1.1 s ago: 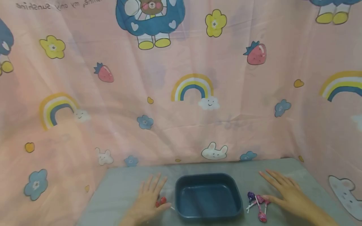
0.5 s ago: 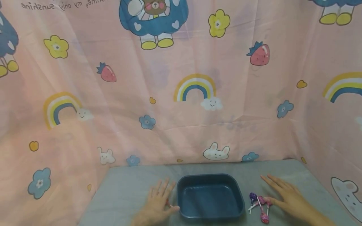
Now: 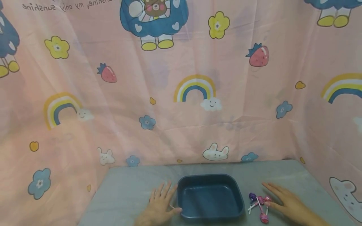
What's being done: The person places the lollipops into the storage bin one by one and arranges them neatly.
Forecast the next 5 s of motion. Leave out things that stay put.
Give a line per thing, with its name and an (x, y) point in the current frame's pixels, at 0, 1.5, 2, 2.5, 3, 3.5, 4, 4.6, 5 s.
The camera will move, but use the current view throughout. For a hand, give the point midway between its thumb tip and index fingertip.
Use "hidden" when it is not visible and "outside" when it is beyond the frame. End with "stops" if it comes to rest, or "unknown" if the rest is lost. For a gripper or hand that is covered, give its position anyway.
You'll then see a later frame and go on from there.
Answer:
pink lollipop: (268, 202) (268, 202) (269, 202) (269, 200) (268, 193) (259, 188) (248, 183) (236, 181) (230, 180)
right hand: (266, 192) (270, 200) (271, 199) (271, 197) (270, 189) (261, 184) (250, 178) (238, 176) (231, 175)

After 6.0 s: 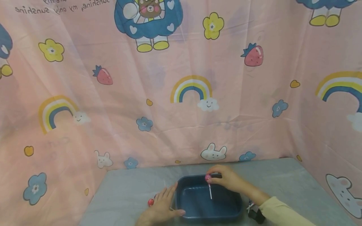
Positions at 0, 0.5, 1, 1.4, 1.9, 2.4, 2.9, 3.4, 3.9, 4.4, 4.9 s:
pink lollipop: (209, 181) (200, 184) (193, 189) (189, 193) (185, 195) (184, 197) (183, 200) stops
right hand: (211, 177) (202, 180) (196, 185) (191, 188) (188, 190) (187, 192) (187, 195) stops

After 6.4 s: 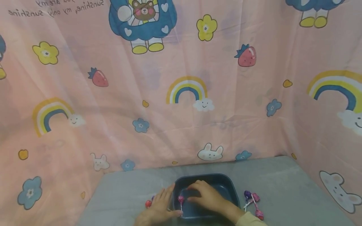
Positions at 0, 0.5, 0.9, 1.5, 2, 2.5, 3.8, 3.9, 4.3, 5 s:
pink lollipop: (255, 198) (255, 198) (255, 198) (255, 198) (255, 198) (254, 197) (253, 197) (253, 197) (253, 196) (252, 190)
right hand: (192, 192) (212, 183) (236, 180) (254, 185) (256, 192) (256, 194) (257, 197) (257, 197) (257, 196) (257, 188)

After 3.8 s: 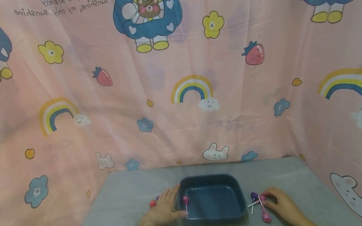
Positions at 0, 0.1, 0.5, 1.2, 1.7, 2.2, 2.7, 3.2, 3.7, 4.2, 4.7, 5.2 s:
pink lollipop: (260, 200) (260, 199) (260, 198) (259, 192) (254, 184) (241, 180) (227, 179) (214, 179) (202, 183) (196, 190) (194, 191) (195, 193)
right hand: (264, 199) (264, 199) (264, 198) (263, 190) (258, 181) (246, 176) (232, 174) (219, 176) (207, 179) (201, 185) (199, 187) (200, 189)

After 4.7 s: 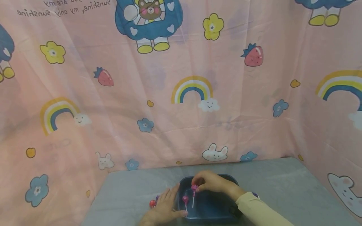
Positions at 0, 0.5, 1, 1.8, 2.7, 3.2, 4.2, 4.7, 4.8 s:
pink lollipop: (194, 191) (195, 192) (193, 194) (193, 199) stops
right hand: (199, 187) (199, 189) (198, 191) (197, 195) (196, 197) (195, 196) (198, 194) (204, 189) (206, 188)

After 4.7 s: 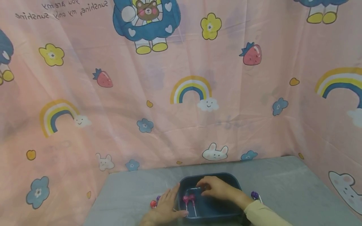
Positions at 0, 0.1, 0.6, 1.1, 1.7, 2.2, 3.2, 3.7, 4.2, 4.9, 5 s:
pink lollipop: (265, 212) (265, 212) (265, 212) (265, 212) (265, 212) (266, 214) (268, 215) (264, 204) (251, 189) (227, 184) (223, 183)
right hand: (204, 189) (206, 187) (226, 183) (253, 195) (264, 209) (266, 213) (268, 213) (263, 200) (250, 186) (226, 181) (223, 180)

